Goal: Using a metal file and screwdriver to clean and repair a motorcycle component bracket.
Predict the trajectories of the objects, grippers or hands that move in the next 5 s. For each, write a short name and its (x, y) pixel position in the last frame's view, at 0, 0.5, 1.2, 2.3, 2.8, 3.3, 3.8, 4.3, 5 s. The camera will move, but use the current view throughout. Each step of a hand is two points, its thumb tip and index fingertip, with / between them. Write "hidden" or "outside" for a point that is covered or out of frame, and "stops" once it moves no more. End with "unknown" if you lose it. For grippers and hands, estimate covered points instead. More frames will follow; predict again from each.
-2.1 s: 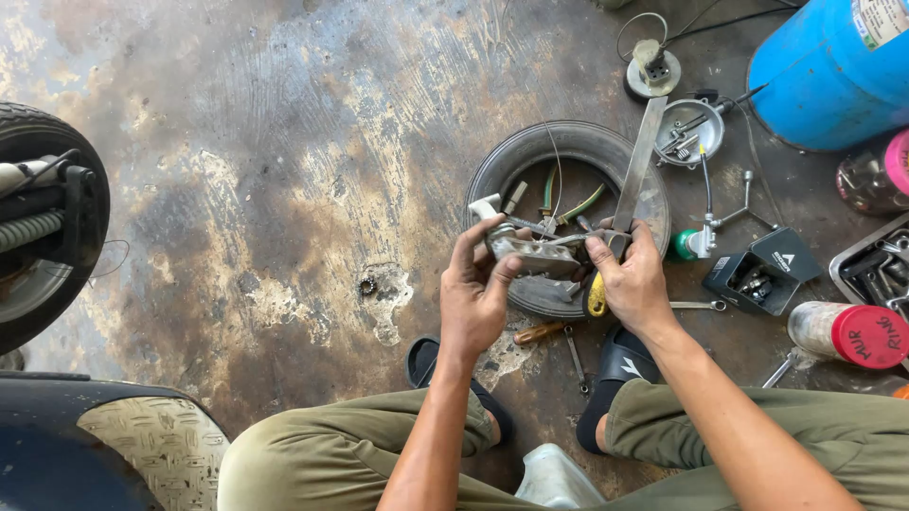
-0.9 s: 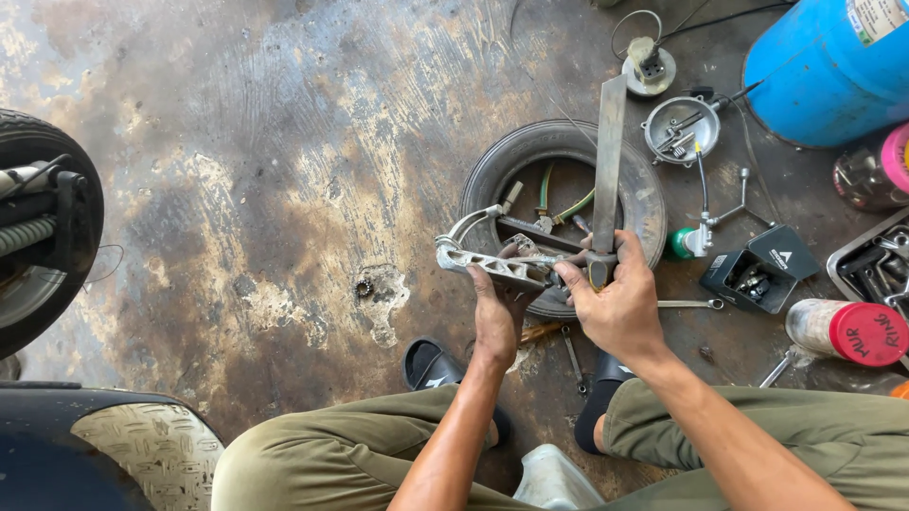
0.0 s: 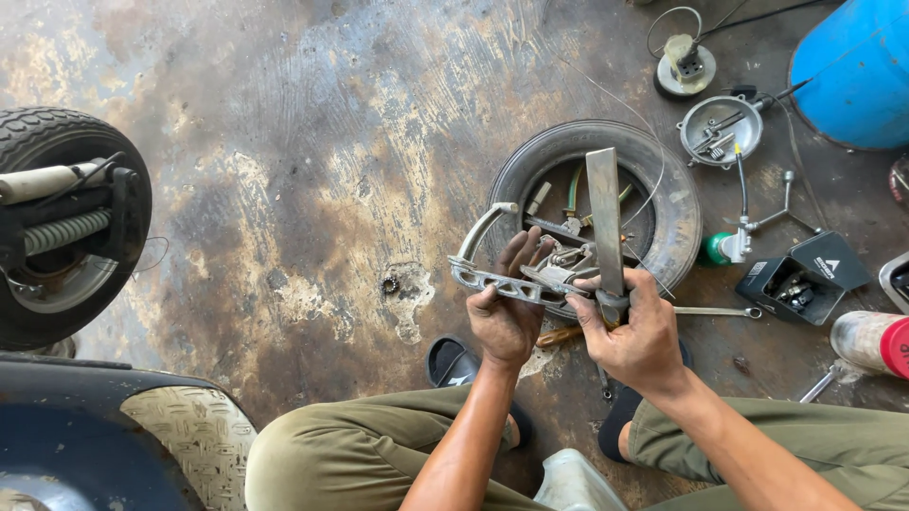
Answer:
flat metal file with yellow handle: (611, 267) (610, 274) (607, 275) (583, 283) (598, 272) (587, 321) (569, 324) (566, 312) (564, 333)
silver metal pedal bracket with cable: (514, 287) (513, 289) (511, 287) (507, 288) (505, 269) (505, 267) (497, 265) (508, 266) (512, 267)
left hand: (490, 300)/(523, 234) (490, 301)/(519, 235) (486, 290)/(514, 238) (430, 270)/(497, 278) (438, 277)/(499, 267) (446, 279)/(507, 262) (448, 274)/(500, 271) (473, 279)/(533, 269) (461, 275)/(522, 251)
right hand: (573, 293)/(596, 280) (573, 302)/(595, 287) (576, 306)/(597, 290) (561, 321)/(576, 303) (594, 302)/(596, 246) (575, 321)/(568, 287) (566, 337)/(568, 314) (564, 320)/(568, 296) (558, 347)/(567, 322)

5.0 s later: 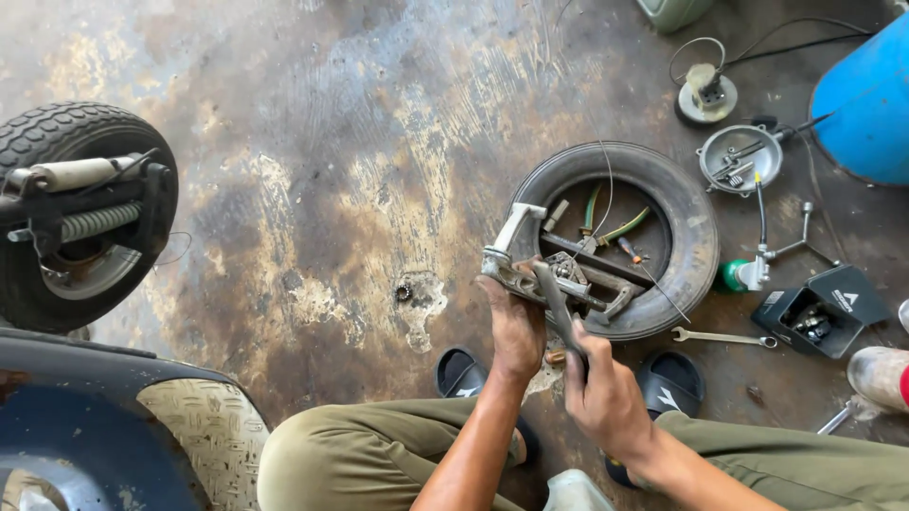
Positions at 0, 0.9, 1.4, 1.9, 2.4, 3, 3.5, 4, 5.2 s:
flat metal file with yellow handle: (575, 348) (591, 322) (584, 309) (597, 312) (613, 326) (624, 300) (621, 299) (595, 299) (604, 296)
silver metal pedal bracket with cable: (525, 280) (542, 271) (547, 267) (545, 269) (558, 268) stops
left hand: (476, 285)/(537, 264) (520, 268)/(555, 267) (527, 267)/(536, 236) (543, 275)/(550, 250) (553, 276)/(555, 252) (548, 276)/(565, 250) (543, 277)/(567, 251) (553, 281)/(565, 251) (556, 278)/(571, 241)
right hand: (568, 361)/(579, 337) (584, 328)/(588, 294) (577, 315)/(574, 291) (587, 317)/(585, 303) (605, 335)/(600, 317) (620, 311)/(623, 264) (616, 312)/(621, 269) (593, 314)/(591, 291) (593, 291)/(598, 279)

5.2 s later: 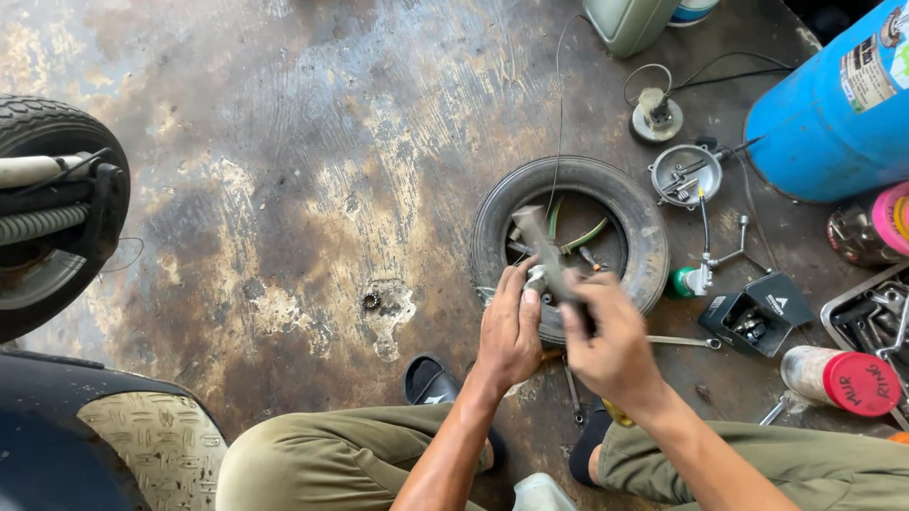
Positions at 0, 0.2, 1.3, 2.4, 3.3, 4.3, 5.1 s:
flat metal file with yellow handle: (575, 305) (597, 285) (591, 307) (594, 290) (595, 292) (595, 287) (591, 332)
silver metal pedal bracket with cable: (537, 278) (539, 275) (536, 274) (539, 273) (541, 275) (538, 273) (515, 267)
left hand: (529, 288)/(543, 251) (526, 287)/(545, 249) (523, 287)/(535, 253) (530, 291)/(538, 256) (529, 287)/(539, 253) (528, 287)/(539, 253) (505, 272)/(509, 243)
right hand: (565, 300)/(569, 288) (598, 285)/(605, 275) (577, 298)/(580, 288) (581, 287)/(595, 276) (588, 291)/(599, 275) (591, 290)/(601, 263) (585, 340)/(579, 309)

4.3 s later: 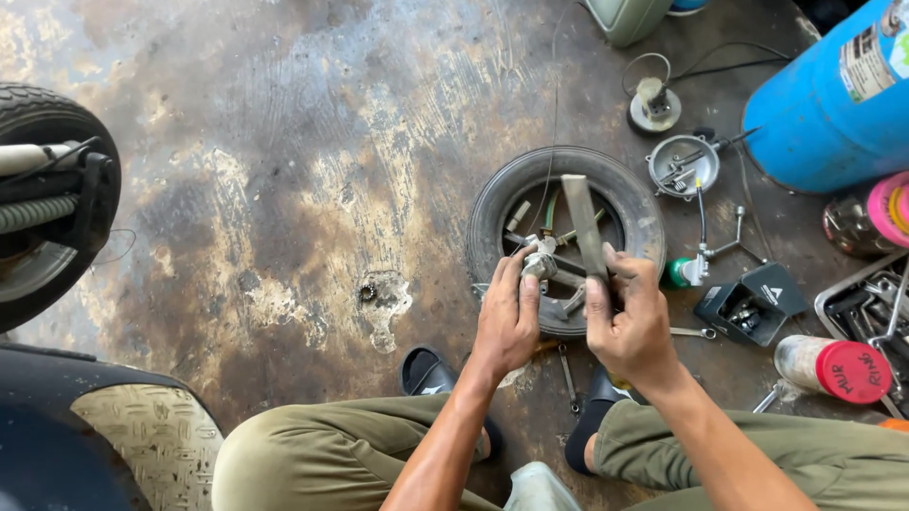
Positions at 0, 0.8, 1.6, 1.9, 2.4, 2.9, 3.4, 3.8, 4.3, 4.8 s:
flat metal file with yellow handle: (596, 278) (591, 323) (627, 291) (609, 306) (688, 250) (680, 301) (688, 326) (694, 324) (706, 307) (681, 300)
silver metal pedal bracket with cable: (540, 264) (516, 259) (521, 259) (521, 258) (527, 259) (534, 265) (540, 267) stops
left hand: (530, 278)/(540, 244) (506, 263)/(510, 235) (507, 268)/(514, 236) (508, 266)/(518, 235) (514, 267)/(524, 240) (530, 279)/(535, 245) (534, 281)/(538, 247) (535, 281)/(539, 248) (531, 282)/(542, 246) (536, 282)/(547, 250)
right hand: (592, 281)/(603, 254) (586, 332)/(580, 300) (624, 283)/(611, 260) (613, 296)/(592, 264) (627, 253)/(618, 254) (623, 285)/(615, 253) (615, 292)/(608, 270) (620, 290)/(614, 272) (632, 289)/(623, 268) (614, 282)/(606, 273)

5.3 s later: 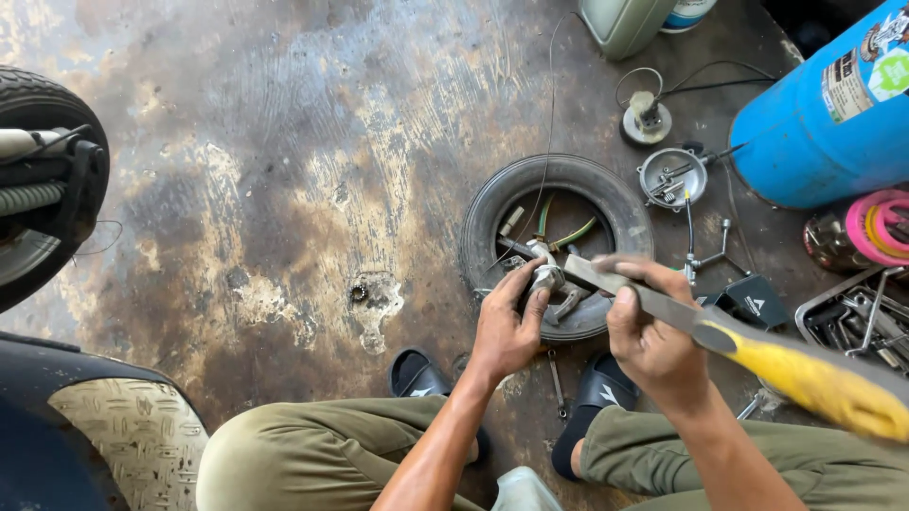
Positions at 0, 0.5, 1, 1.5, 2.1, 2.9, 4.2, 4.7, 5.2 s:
flat metal file with yellow handle: (686, 319) (691, 305) (666, 290) (677, 307) (681, 300) (699, 305) (657, 298) (652, 304) (680, 310)
right hand: (618, 284)/(619, 264) (614, 289)/(633, 287) (600, 284)/(616, 285) (611, 280)/(611, 276) (616, 275)/(609, 271) (634, 278)/(634, 272) (597, 282)/(610, 286) (591, 283)/(605, 286) (613, 278)/(625, 282)

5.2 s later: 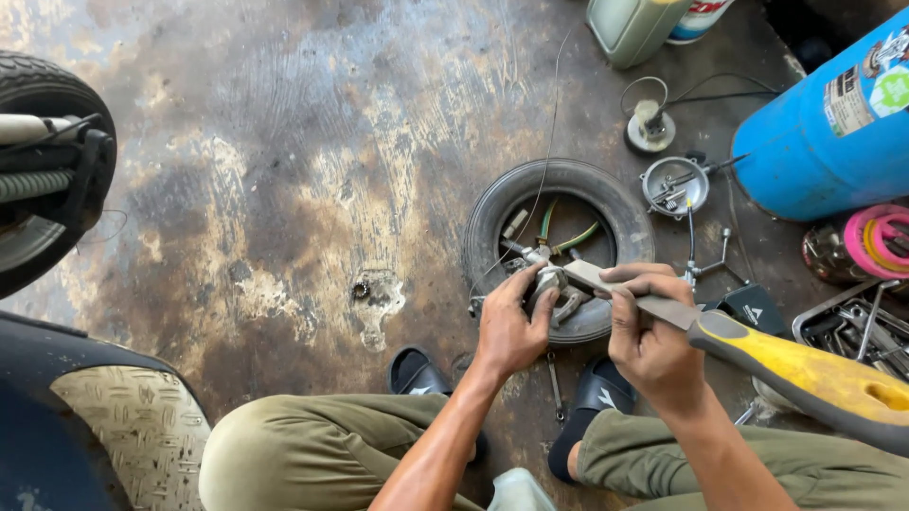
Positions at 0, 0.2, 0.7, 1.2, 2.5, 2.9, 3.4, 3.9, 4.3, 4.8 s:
flat metal file with yellow handle: (685, 318) (668, 306) (660, 314) (682, 350) (674, 347) (679, 313) (690, 274) (700, 283) (702, 269) (711, 288)
silver metal pedal bracket with cable: (550, 278) (548, 277) (545, 278) (540, 273) (533, 270) (535, 272) (534, 286) stops
left hand: (554, 292)/(546, 262) (553, 294)/(543, 264) (552, 291)/(543, 264) (535, 284)/(529, 256) (528, 277)/(521, 252) (529, 277)/(532, 252) (550, 290)/(537, 265) (549, 292)/(537, 276) (569, 308)/(537, 275) (564, 311)/(537, 280)
right hand: (619, 285)/(630, 289) (605, 281)/(619, 282) (595, 287)/(610, 289) (617, 312)/(626, 293) (601, 314)/(609, 295) (611, 290)/(610, 278) (627, 274)/(623, 270) (626, 281)/(628, 269) (638, 267)/(631, 265) (644, 264)/(643, 260)

